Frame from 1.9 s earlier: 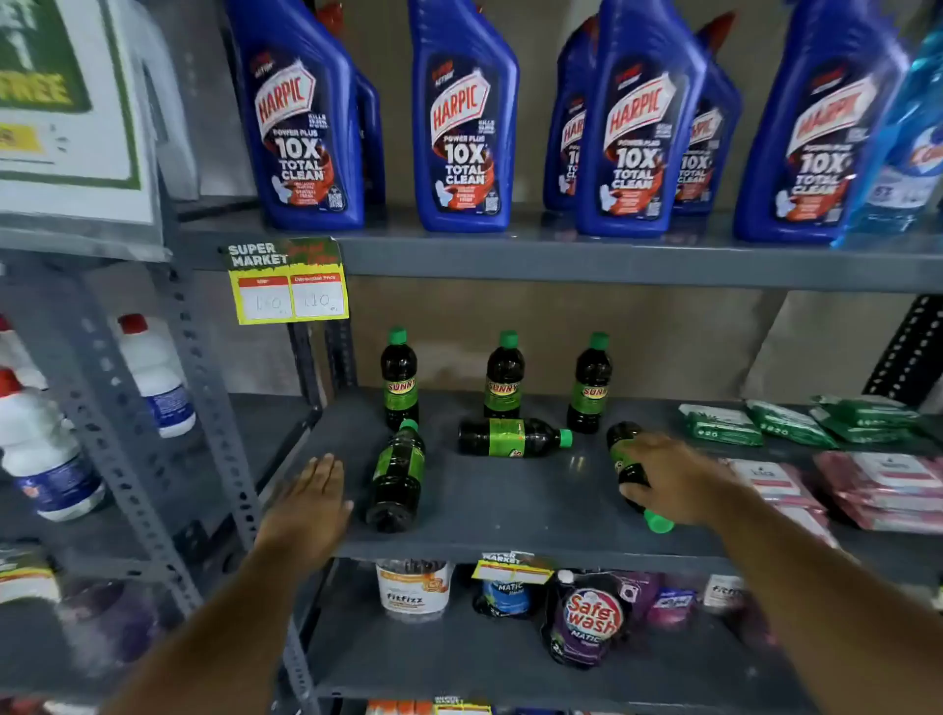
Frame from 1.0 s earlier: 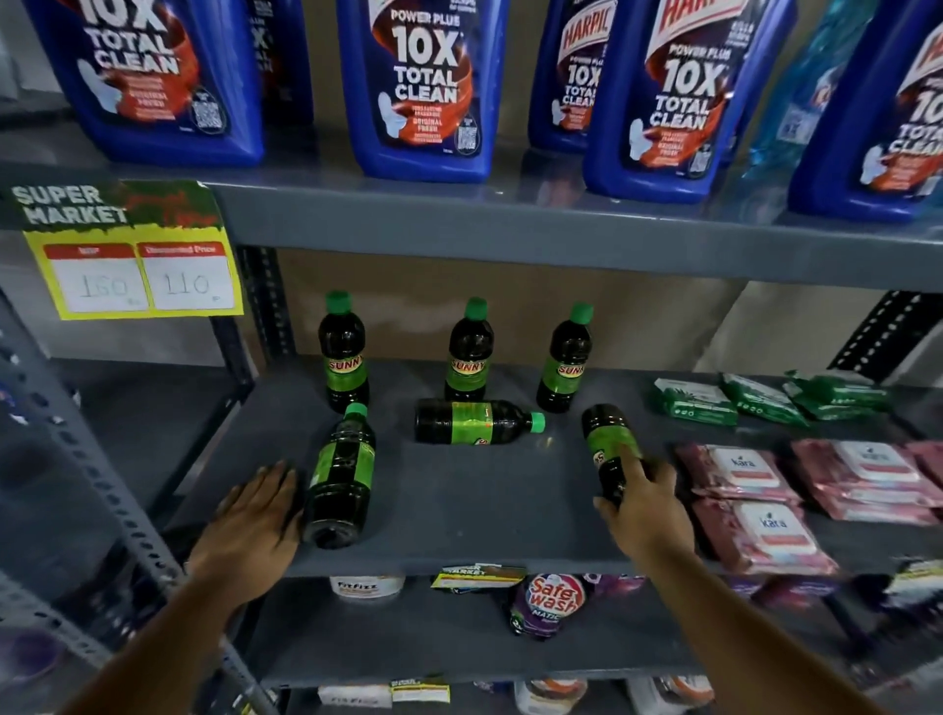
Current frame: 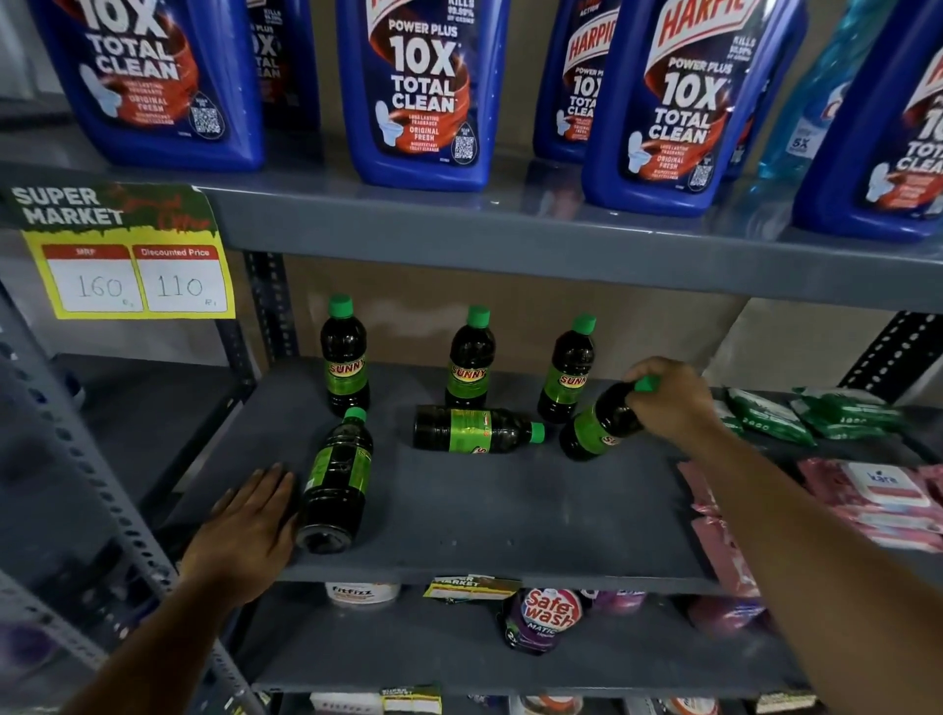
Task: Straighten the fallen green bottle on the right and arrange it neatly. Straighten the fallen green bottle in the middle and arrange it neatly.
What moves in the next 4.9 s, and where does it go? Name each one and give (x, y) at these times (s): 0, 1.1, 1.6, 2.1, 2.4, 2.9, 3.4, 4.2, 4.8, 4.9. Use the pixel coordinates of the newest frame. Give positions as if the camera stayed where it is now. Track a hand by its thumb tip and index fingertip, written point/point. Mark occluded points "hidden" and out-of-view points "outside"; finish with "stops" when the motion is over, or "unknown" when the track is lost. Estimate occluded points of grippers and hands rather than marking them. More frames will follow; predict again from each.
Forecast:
dark bottle with green cap and label: (604, 422) (587, 419) (588, 420) (572, 419) stops
dark bottle with green cap and label: (474, 431) (474, 431) (474, 431) (472, 429) (475, 435) (459, 406) stops
right hand: (633, 402)/(620, 388) (577, 433)/(590, 394) (567, 433)/(593, 398) (508, 455)/(498, 393) (522, 439)/(502, 405) (475, 360)/(456, 345) (460, 360)/(441, 334) (449, 365)/(452, 343) (329, 464)/(366, 451) (314, 470)/(344, 469)

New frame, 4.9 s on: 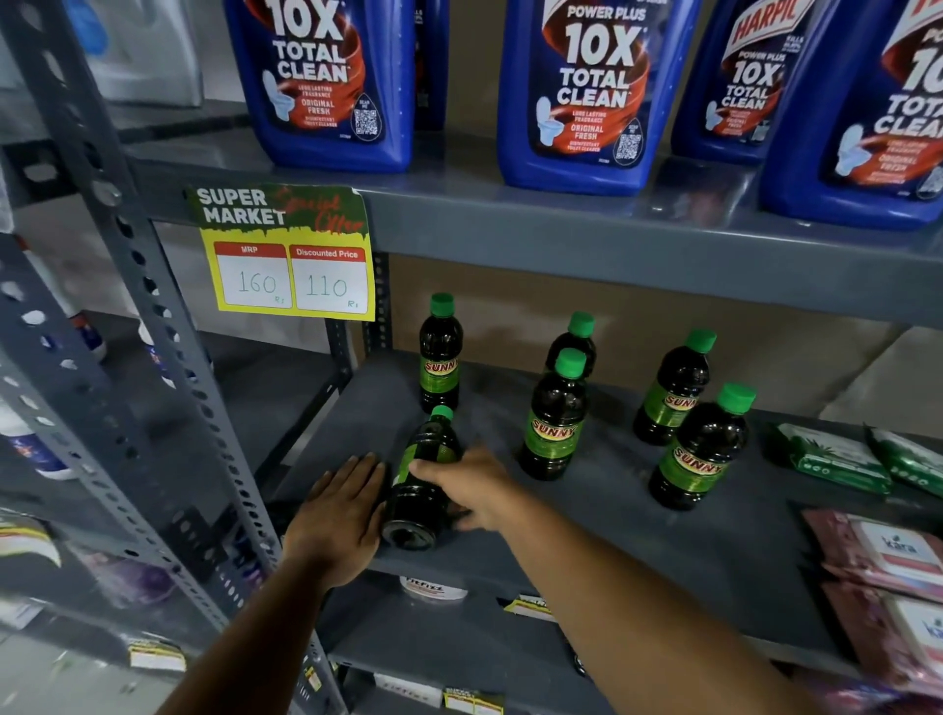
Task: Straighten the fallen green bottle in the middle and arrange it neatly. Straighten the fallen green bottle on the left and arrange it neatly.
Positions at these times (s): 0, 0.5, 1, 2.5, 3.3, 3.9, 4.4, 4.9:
dark bottle with green cap and label: (556, 417) (556, 417) (556, 417) (556, 417) (556, 417) (556, 417) (557, 423) (554, 485)
dark bottle with green cap and label: (421, 481) (430, 414) (429, 417) (434, 420) (408, 476) stops
right hand: (407, 467)/(434, 469) (415, 441)/(446, 401) (414, 455)/(444, 399) (416, 478)/(441, 430) (383, 536)/(419, 479) (532, 465)/(602, 431) (524, 465)/(559, 430) (519, 543)/(552, 495)

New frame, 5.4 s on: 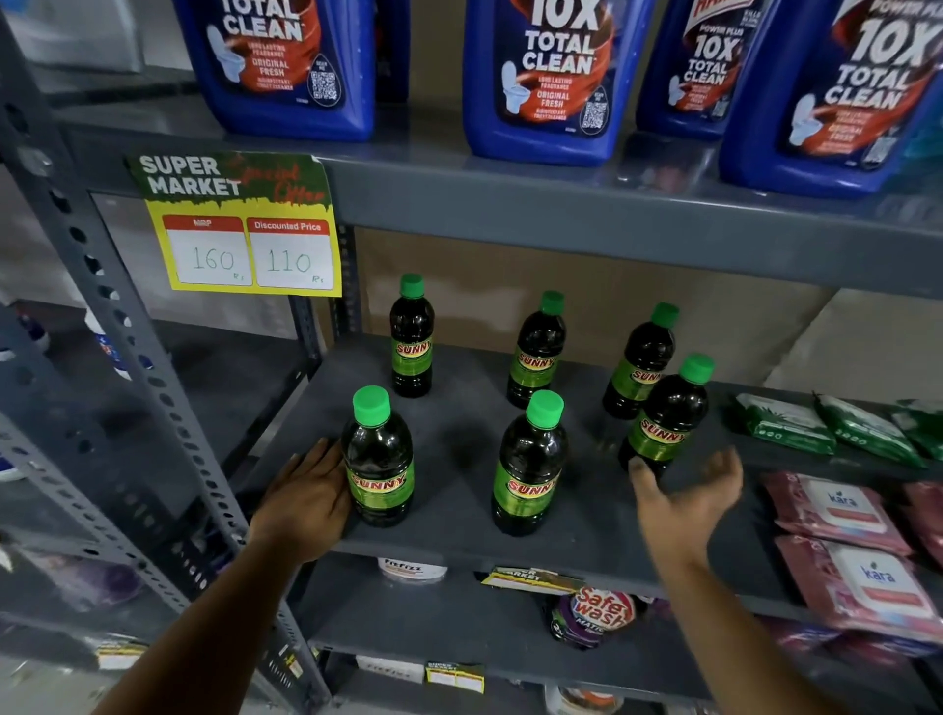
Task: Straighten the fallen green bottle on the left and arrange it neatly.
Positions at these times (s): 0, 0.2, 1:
dark bottle with green cap and label: (667, 417) (668, 418) (692, 486)
right hand: (629, 466)/(715, 456) (623, 457)/(671, 417) (644, 534)/(670, 507)

